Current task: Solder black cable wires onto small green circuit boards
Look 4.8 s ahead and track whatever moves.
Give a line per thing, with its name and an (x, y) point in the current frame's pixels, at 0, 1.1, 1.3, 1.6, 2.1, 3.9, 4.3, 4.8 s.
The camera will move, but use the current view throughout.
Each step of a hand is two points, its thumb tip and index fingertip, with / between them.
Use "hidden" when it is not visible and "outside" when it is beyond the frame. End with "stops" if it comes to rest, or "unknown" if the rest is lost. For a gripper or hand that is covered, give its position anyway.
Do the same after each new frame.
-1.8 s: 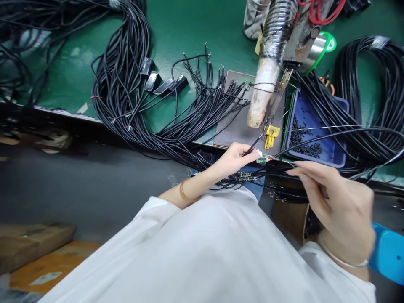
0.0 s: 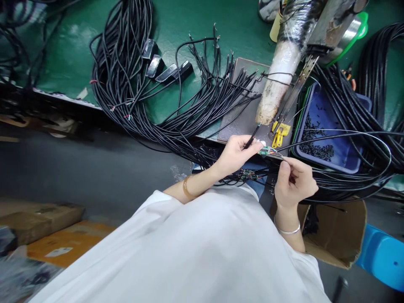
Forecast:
black cable with stripped end: (251, 139) (249, 142) (250, 142) (251, 141) (250, 138) (252, 157) (250, 148) (253, 140)
thin silver solder wire: (357, 133) (355, 135) (356, 133) (354, 132) (354, 133) (343, 155) (343, 154) (325, 149)
left hand: (269, 142)/(250, 153) (264, 145)/(251, 157) (265, 147)/(252, 157) (266, 143)/(254, 153) (264, 138)/(254, 151) (268, 161)/(264, 165) (264, 159)/(256, 167) (265, 150)/(256, 160)
right hand: (280, 163)/(282, 159) (279, 171)/(281, 168) (270, 164)/(272, 158) (267, 160)/(269, 153) (273, 157)/(275, 151) (270, 194)/(273, 173) unknown

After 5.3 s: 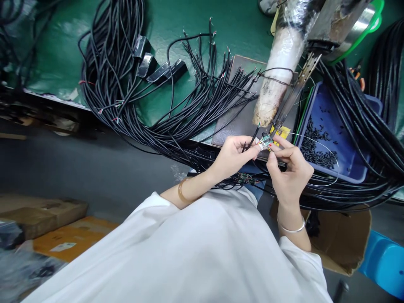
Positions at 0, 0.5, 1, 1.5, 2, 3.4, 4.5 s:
small green circuit board: (266, 141) (268, 144) (269, 137) (270, 138) (268, 140) (265, 161) (254, 155)
black cable with stripped end: (252, 139) (251, 148) (252, 137) (249, 134) (246, 134) (250, 156) (232, 151)
thin silver solder wire: (330, 152) (331, 154) (334, 151) (334, 153) (334, 153) (335, 156) (338, 158)
left hand: (270, 146)/(257, 157) (267, 150)/(259, 164) (270, 143)/(260, 158) (274, 146)/(260, 159) (272, 150)/(260, 160) (264, 170)/(260, 179) (254, 167)/(253, 165)
right hand: (269, 154)/(271, 158) (271, 157)/(272, 160) (273, 151)/(274, 153) (274, 153)/(275, 156) (272, 154)/(274, 158) (270, 172)/(272, 174) (255, 177)/(256, 174)

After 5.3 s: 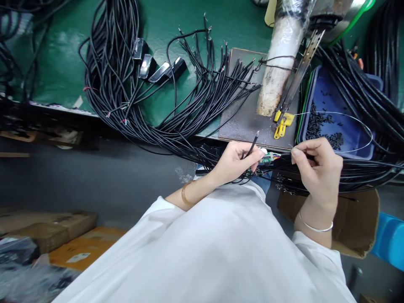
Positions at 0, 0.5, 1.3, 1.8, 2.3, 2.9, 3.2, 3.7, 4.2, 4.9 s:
small green circuit board: (267, 158) (266, 154) (266, 153) (265, 147) (270, 134) (271, 131) (272, 131) (272, 132) (272, 134) (270, 143)
black cable with stripped end: (252, 146) (253, 144) (251, 138) (249, 134) (256, 122) (256, 116) (256, 115) (256, 116) (257, 119) (256, 132)
black cable with colored leads: (287, 154) (286, 150) (285, 149) (288, 142) hidden hidden hidden hidden hidden (292, 144)
thin silver solder wire: (362, 125) (368, 117) (372, 113) (378, 109) (373, 110) (370, 107) (371, 107) (370, 107) (373, 108) (375, 108)
left hand: (273, 153)/(256, 169) (272, 149)/(256, 167) (271, 145)/(255, 163) (268, 138)/(254, 155) (278, 121)/(259, 143) (278, 117)/(260, 138) (280, 118)/(260, 139) (280, 118)/(261, 139) (282, 119)/(261, 142) (271, 135)/(258, 153)
right hand: (293, 150)/(295, 153) (291, 145)/(293, 147) (289, 144)/(291, 146) (314, 149)/(314, 142) (283, 137)/(279, 132) (285, 134)/(282, 131) (285, 133)/(282, 132) (286, 133)/(282, 131) (285, 136)/(281, 133) (294, 154)/(298, 146)

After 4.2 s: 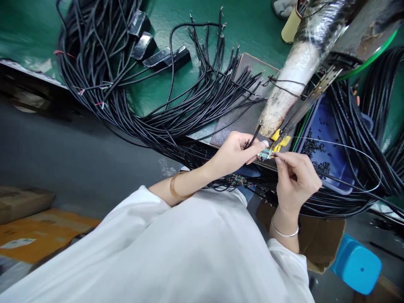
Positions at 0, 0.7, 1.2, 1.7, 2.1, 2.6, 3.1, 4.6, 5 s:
small green circuit board: (266, 155) (262, 162) (260, 165) (293, 167) (274, 157) (273, 154) (279, 147) (274, 151) (284, 186)
black cable with stripped end: (254, 136) (250, 148) (250, 148) (253, 149) (254, 150) (255, 146) (257, 140) (255, 141) (256, 168)
black cable with colored leads: hidden (284, 169) (298, 172) (314, 175) (297, 163) (298, 156) (300, 149) (298, 153) (305, 185)
thin silver solder wire: (366, 156) (369, 157) (352, 173) (376, 158) (367, 165) (369, 166) (370, 161) (371, 163) (374, 158)
left hand: (280, 144)/(253, 160) (265, 155)/(248, 170) (268, 161)/(248, 172) (262, 170)/(257, 164) (266, 161)/(257, 168) (265, 157)/(264, 160) (271, 150)/(270, 153) (264, 155)/(260, 159) (270, 179)/(265, 176)
right hand: (278, 158)/(275, 155) (284, 178)/(289, 173) (259, 176)/(262, 175) (301, 172)/(307, 176) (277, 165)/(281, 169) (271, 164)/(275, 168) (274, 159)/(277, 160) (272, 162)/(275, 165) (288, 177)/(291, 182)

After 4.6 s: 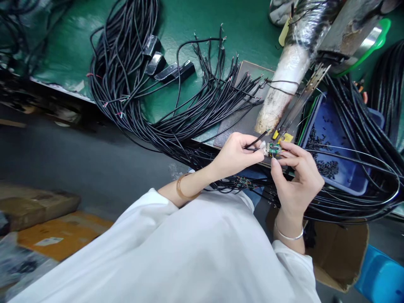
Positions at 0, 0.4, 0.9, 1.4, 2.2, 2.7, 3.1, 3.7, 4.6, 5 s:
small green circuit board: (274, 150) (286, 185) (281, 173) (270, 172) (272, 167) (269, 161) (274, 152) stops
black cable with stripped end: (255, 141) (257, 167) (258, 166) (249, 169) (250, 165) (249, 159) (253, 147) (255, 142) (254, 143) (252, 145)
black cable with colored leads: (298, 151) (308, 182) (305, 171) (294, 170) (295, 166) (293, 161) (300, 156) (301, 149) stops
thin silver solder wire: (375, 156) (377, 150) (391, 156) (380, 160) (383, 161) (366, 165) (373, 161) (375, 156) stops
left hand: (265, 154)/(261, 158) (271, 177)/(267, 175) (262, 172)/(264, 171) (262, 173)/(263, 177) (260, 168)/(254, 173) (261, 162)/(256, 170) (267, 152)/(264, 159) (268, 149)/(272, 152) (268, 149)/(270, 153) (264, 149)/(263, 157)
right hand: (273, 160)/(276, 163) (290, 175)/(293, 180) (286, 164)/(288, 169) (276, 162)/(280, 166) (295, 187)/(302, 180) (269, 172)/(270, 173) (274, 166)/(276, 170) (277, 160)/(281, 164) stops

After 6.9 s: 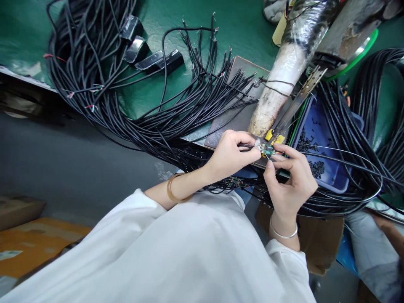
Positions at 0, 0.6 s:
small green circuit board: (268, 151) (264, 177)
black cable with stripped end: (247, 146) (242, 176)
black cable with colored leads: (293, 153) (287, 181)
left hand: (256, 151)/(257, 159) (252, 179)/(251, 185)
right hand: (268, 163)/(270, 167) (312, 185)/(305, 178)

